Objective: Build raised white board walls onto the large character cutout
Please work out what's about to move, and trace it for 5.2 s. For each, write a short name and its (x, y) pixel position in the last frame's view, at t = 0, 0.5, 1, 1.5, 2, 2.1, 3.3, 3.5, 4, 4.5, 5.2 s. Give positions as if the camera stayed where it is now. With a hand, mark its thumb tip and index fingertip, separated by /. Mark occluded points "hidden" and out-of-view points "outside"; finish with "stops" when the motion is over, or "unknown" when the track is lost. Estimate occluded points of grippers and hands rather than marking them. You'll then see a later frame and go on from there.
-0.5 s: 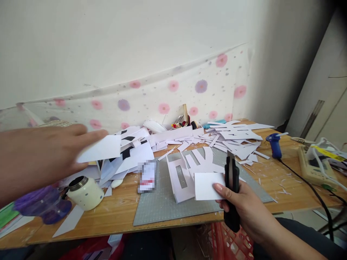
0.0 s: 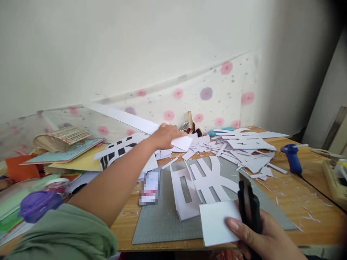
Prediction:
long white board strip: (136, 121) (142, 140) stops
small white board rectangle: (220, 222) (222, 208) (201, 167) (197, 178) (202, 188) (202, 188) (194, 177) (196, 179) (197, 182) (197, 182) (196, 180)
black utility knife: (249, 213) (254, 213) (217, 177) (217, 175) (222, 179) (221, 179) (214, 212) (219, 185) (217, 187) (215, 189) (221, 183)
left hand: (170, 144)/(185, 136) (188, 148)/(187, 131) (204, 185)/(205, 155) (204, 194)/(204, 166) (209, 208)/(210, 174) (209, 208)/(210, 174) (202, 192)/(200, 165) (204, 196)/(203, 168) (205, 199)/(204, 170) (205, 201)/(204, 171) (204, 196)/(201, 169)
right hand: (224, 216)/(233, 231) (228, 206)/(237, 220) (206, 169)/(207, 176) (217, 175)/(221, 185) (219, 178)/(229, 189) (219, 178)/(229, 190) (211, 206)/(221, 217) (215, 185)/(225, 197) (213, 185)/(224, 198) (212, 187)/(221, 199) (219, 191)/(211, 173)

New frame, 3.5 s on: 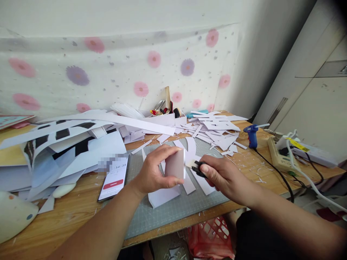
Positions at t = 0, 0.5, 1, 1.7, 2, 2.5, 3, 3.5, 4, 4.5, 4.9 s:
small white board rectangle: (175, 165) (176, 168) (176, 169) (174, 166) (174, 168) (176, 173) (176, 173) (179, 168) (180, 160) (184, 164) (180, 166)
black utility knife: (201, 169) (198, 171) (197, 174) (205, 166) (202, 168) (203, 165) (204, 164) (210, 150) (211, 166) (211, 163) (209, 172)
left hand: (185, 184)/(183, 151) (186, 187)/(185, 153) (186, 190)/(185, 155) (186, 185)/(180, 152) (186, 189)/(181, 154) (188, 195)/(185, 157) (188, 199)/(186, 158) (183, 198)/(186, 156) (180, 175)/(174, 146) (187, 176)/(185, 151) (189, 186)/(183, 156)
right hand: (198, 169)/(206, 181) (196, 170)/(204, 181) (195, 172)/(202, 183) (203, 176)/(193, 156) (197, 179)/(190, 158) (197, 177)/(191, 157) (196, 175)/(191, 157) (202, 155)/(198, 145) (196, 160)/(197, 163) (195, 160)/(197, 162) (204, 185)/(200, 173)

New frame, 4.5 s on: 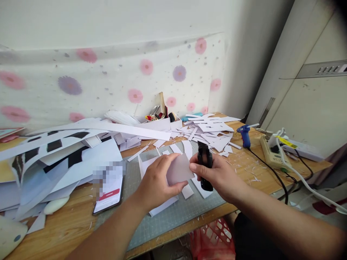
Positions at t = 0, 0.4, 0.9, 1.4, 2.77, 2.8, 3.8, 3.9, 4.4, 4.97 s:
small white board rectangle: (180, 169) (176, 171) (175, 172) (177, 180) (194, 203) (188, 189) (177, 180) (177, 180) (175, 174) (174, 175)
black utility knife: (205, 166) (203, 175) (201, 175) (200, 176) (205, 148) (206, 147) (200, 179) (200, 180) (199, 194) (200, 165)
left hand: (184, 181)/(180, 156) (185, 191)/(179, 161) (185, 193)/(178, 162) (187, 201)/(179, 167) (194, 219)/(192, 180) (190, 209)/(190, 175) (184, 201)/(183, 167) (185, 202)/(182, 167) (182, 192)/(178, 161) (182, 196)/(178, 162)
right hand: (190, 165)/(192, 166) (198, 189)/(196, 177) (196, 190)/(199, 179) (192, 189)/(197, 177) (195, 153)/(203, 157) (196, 151)/(204, 157) (195, 175)/(206, 188) (195, 176)/(207, 189) (192, 193)/(204, 202) (203, 172)/(190, 163)

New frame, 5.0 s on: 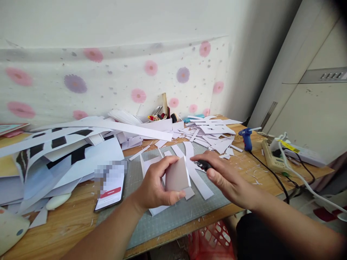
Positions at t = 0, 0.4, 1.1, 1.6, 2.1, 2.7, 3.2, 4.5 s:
small white board rectangle: (177, 175) (178, 180) (162, 156) (170, 169) (168, 185) (170, 189) stops
black utility knife: (204, 165) (202, 169) (224, 153) (236, 166) stops
left hand: (185, 195)/(181, 162) (187, 205)/(184, 167) (158, 159)/(169, 146) (170, 165)/(180, 156) (165, 186)/(153, 189) (170, 195)/(160, 195) (171, 203)/(162, 203) (171, 208)/(158, 204)
right hand: (207, 172)/(193, 163) (199, 177)/(190, 164) (222, 155)/(223, 153) (196, 157)/(193, 144) (173, 187)/(170, 181) (176, 185)/(175, 186) (180, 191)/(176, 194) (179, 193)/(177, 195)

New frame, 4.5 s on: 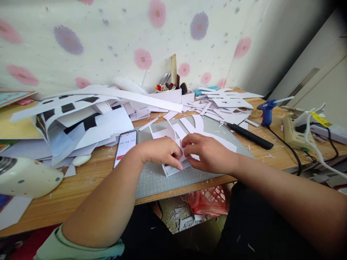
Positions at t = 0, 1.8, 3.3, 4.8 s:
small white board rectangle: (183, 155) (158, 127) (178, 141) (171, 142)
blue hot glue gun: (267, 111) hidden (225, 117) (228, 129)
left hand: (182, 170)/(170, 166) (154, 124)/(155, 127) (172, 136)/(174, 143) (165, 132)/(168, 141)

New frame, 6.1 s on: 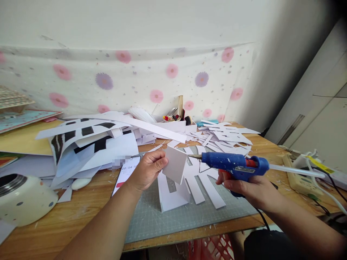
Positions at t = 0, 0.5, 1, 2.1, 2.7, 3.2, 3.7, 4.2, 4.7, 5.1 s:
small white board rectangle: (175, 164) (175, 162) (173, 161) (175, 166) (174, 162) (171, 158) (169, 153) stops
blue hot glue gun: (236, 166) (234, 166) (231, 168) (236, 166) (233, 170) (229, 172) (231, 173) (237, 170) stops
left hand: (168, 160)/(167, 166) (168, 160)/(169, 164) (166, 159)/(168, 164) (169, 163)/(169, 168) (167, 160)/(169, 164) (165, 157)/(166, 161) (163, 155)/(166, 152) (167, 156)/(169, 148) (168, 157)/(171, 153) (168, 156)/(172, 152)
right hand: (223, 182)/(224, 182) (222, 182)/(224, 184) (219, 184)/(225, 189) (223, 182)/(222, 182) (220, 185)/(222, 188) (218, 187)/(221, 192) (219, 190)/(219, 191) (220, 185)/(219, 183) (218, 181)/(217, 180) (217, 182)/(215, 179)

